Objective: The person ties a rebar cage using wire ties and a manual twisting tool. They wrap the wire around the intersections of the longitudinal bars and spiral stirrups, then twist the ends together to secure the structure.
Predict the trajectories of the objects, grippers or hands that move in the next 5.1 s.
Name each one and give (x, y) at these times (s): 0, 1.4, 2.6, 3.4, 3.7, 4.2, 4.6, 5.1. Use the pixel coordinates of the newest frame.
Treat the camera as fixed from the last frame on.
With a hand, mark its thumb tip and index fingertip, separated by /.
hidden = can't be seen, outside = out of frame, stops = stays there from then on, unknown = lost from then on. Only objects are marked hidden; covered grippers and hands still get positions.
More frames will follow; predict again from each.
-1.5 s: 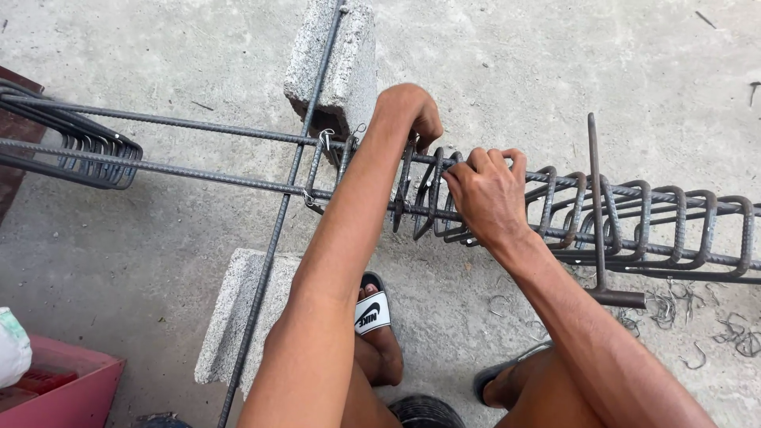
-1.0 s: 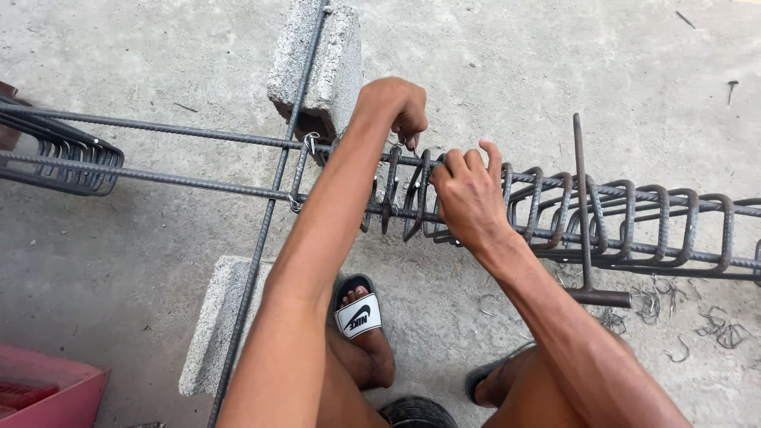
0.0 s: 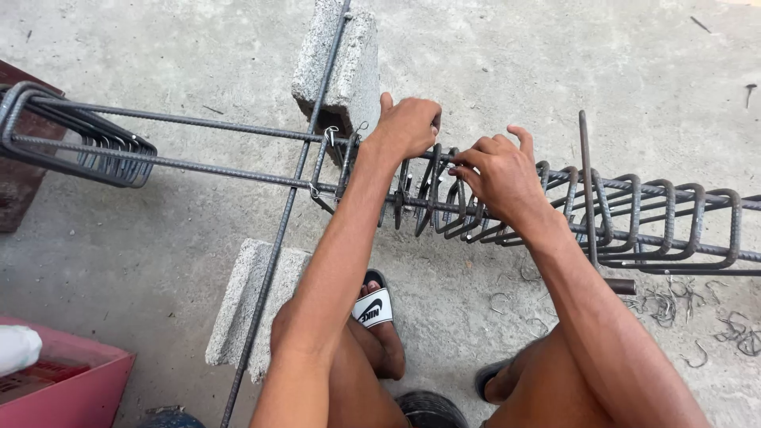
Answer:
T-handled metal hook twisting tool: (590, 208) (590, 208) (565, 273) (465, 259) (468, 258) (427, 259) (445, 257) (446, 250)
thin wire tie: (452, 164) (452, 146) hidden hidden hidden hidden hidden hidden
left hand: (430, 131)/(431, 134) (451, 152)/(442, 145) (461, 142)/(447, 136) (453, 145)/(446, 133) (449, 144)/(442, 133) (445, 142)/(442, 135) (449, 144)/(445, 139) (443, 133)/(448, 131)
right hand: (455, 170)/(459, 161) (455, 151)/(453, 149) (577, 338)/(576, 277) (488, 288)/(448, 244) (494, 288)/(452, 242) (427, 313)/(413, 279) (439, 300)/(435, 284) (442, 296)/(451, 253)

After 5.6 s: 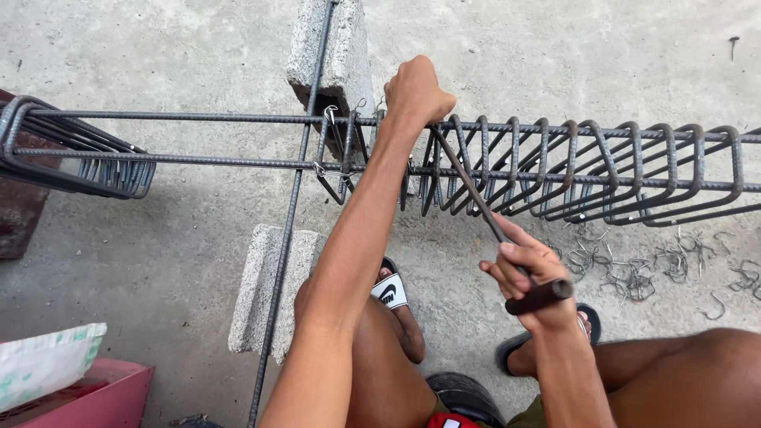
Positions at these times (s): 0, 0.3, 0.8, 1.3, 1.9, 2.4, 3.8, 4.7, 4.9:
T-handled metal hook twisting tool: (484, 210) (488, 211) (520, 204) (521, 204) (519, 201) (511, 207) (515, 200) (512, 196) (508, 203)
left hand: (428, 104)/(434, 94) (427, 106)/(430, 101) (454, 118)/(448, 113) (464, 113)/(452, 114) (468, 110)/(454, 112) (469, 109)/(456, 112) (467, 107)/(457, 113) (451, 109)/(451, 110) (444, 109)/(445, 113)
right hand: (507, 249)/(489, 217) (520, 248)/(492, 222) (607, 252)/(534, 216) (590, 258)/(543, 224) (592, 263)/(547, 223) (566, 271)/(532, 235) (558, 258)/(531, 198) (525, 235)/(519, 196) (521, 240)/(512, 204)

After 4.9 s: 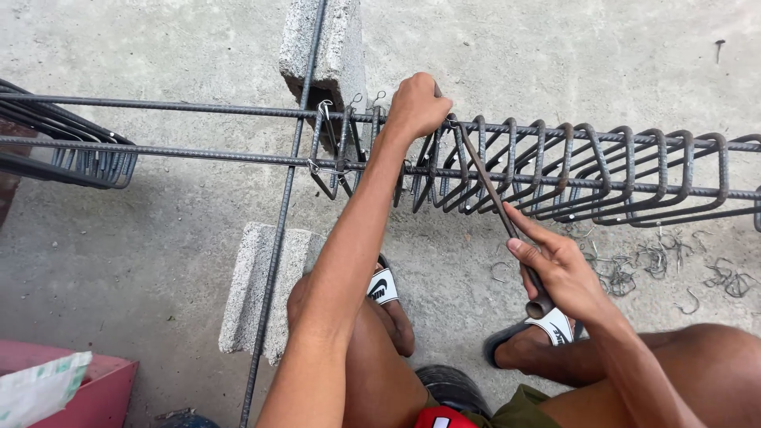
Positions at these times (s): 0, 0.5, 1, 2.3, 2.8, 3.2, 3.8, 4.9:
T-handled metal hook twisting tool: (499, 208) (495, 211) (545, 178) (503, 197) (496, 198) (494, 201) (488, 207) (508, 192)
thin wire tie: (448, 126) (445, 127) (430, 140) (433, 116) (430, 119) (436, 118) stops
left hand: (435, 109)/(436, 113) (432, 110)/(432, 111) (455, 104)/(435, 103) (445, 125)/(432, 114) (434, 114)/(434, 113) (440, 109)/(434, 110) (443, 109)/(431, 111) (441, 144)/(427, 113)
right hand: (512, 246)/(503, 208) (507, 249)/(501, 211) (553, 219)/(552, 175) (517, 241)/(514, 200) (509, 242)/(502, 200) (508, 243)/(504, 207) (501, 253)/(499, 213) (514, 231)/(518, 196)

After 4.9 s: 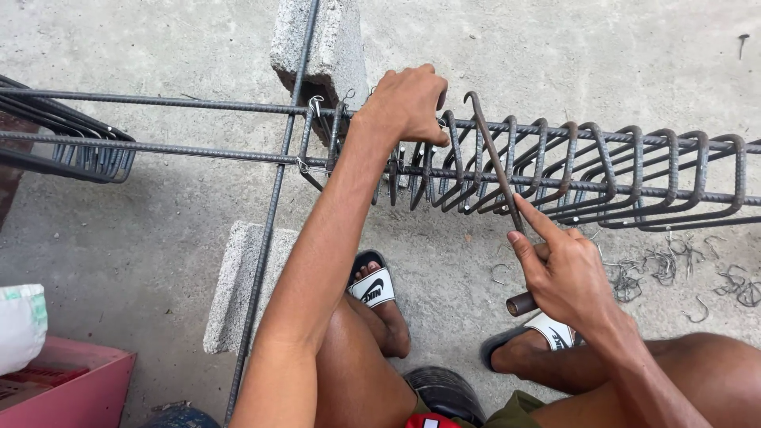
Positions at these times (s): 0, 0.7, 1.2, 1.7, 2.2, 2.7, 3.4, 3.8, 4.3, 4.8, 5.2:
T-handled metal hook twisting tool: (507, 194) (498, 198) (448, 188) (429, 183) (429, 184) (430, 184) (431, 184) (433, 184) (433, 184) (438, 179) (413, 189)
thin wire tie: (441, 121) (439, 115) (437, 110) (422, 100) (421, 97) (422, 97) (423, 98) (424, 97) (427, 95) (424, 95) (432, 98)
left hand: (442, 143)/(428, 110) (443, 129)/(433, 94) (435, 103)/(413, 121) (413, 105)/(398, 120) (416, 98)/(395, 117) stops
right hand: (511, 234)/(518, 199) (501, 233)/(508, 197) (434, 228)/(455, 198) (414, 222)/(431, 196) (410, 226)/(428, 203) (413, 226)/(429, 201) (413, 223)/(429, 200) (414, 225)/(430, 201) (421, 217)/(437, 193) (424, 216)/(439, 190) (403, 224)/(418, 198)

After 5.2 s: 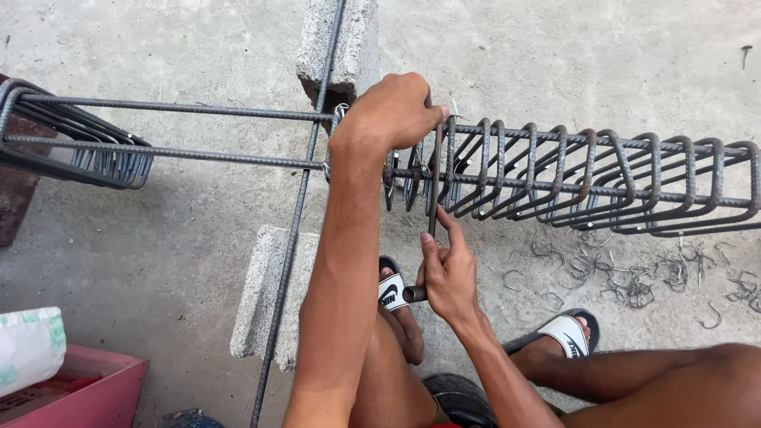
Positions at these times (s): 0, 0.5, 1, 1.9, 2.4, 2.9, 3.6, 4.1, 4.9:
T-handled metal hook twisting tool: (433, 202) (434, 197) (467, 189) (467, 196) (458, 190) (485, 203) (485, 227) (482, 224) (446, 213)
left hand: (443, 112)/(420, 128) (439, 109)/(419, 125) (441, 110)/(419, 123) (395, 94)/(386, 111) (388, 98)/(381, 113) (442, 94)/(430, 109) (460, 114)/(444, 123) (460, 112)/(447, 123) (423, 64)/(406, 74)
right hand: (423, 238)/(438, 211) (426, 230)/(438, 203) (458, 222)/(467, 196) (462, 229)/(469, 202) (450, 225)/(459, 200) (478, 239)/(485, 210) (482, 267)/(491, 231) (473, 267)/(489, 231) (438, 252)/(450, 215)

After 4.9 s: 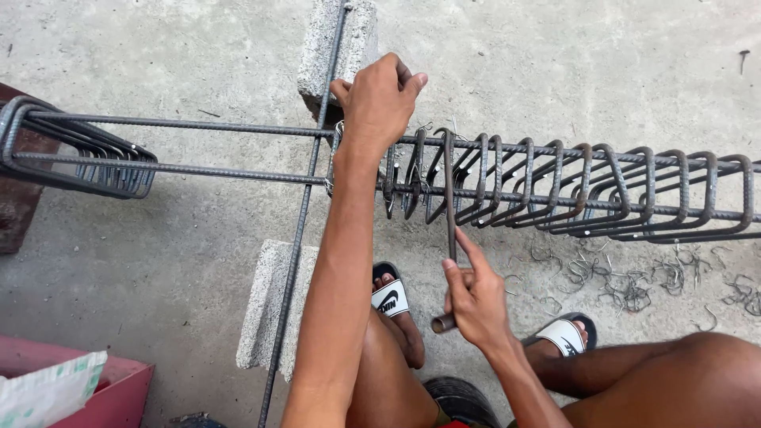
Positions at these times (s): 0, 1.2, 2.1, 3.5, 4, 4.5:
T-handled metal hook twisting tool: (451, 226) (541, 205) (601, 173) (607, 177) (608, 163) (608, 163)
thin wire tie: hidden hidden hidden hidden (594, 266) (624, 190)
left hand: (425, 79)/(409, 88) (440, 116)/(426, 127) (498, 302)/(493, 300) (540, 341)/(539, 349) (598, 254)/(587, 275) (612, 215)/(604, 215)
right hand: (443, 265)/(454, 227) (544, 236)/(550, 197) (608, 217)/(620, 173) (613, 211)/(634, 180) (641, 188)/(647, 171) (624, 200)/(603, 198)

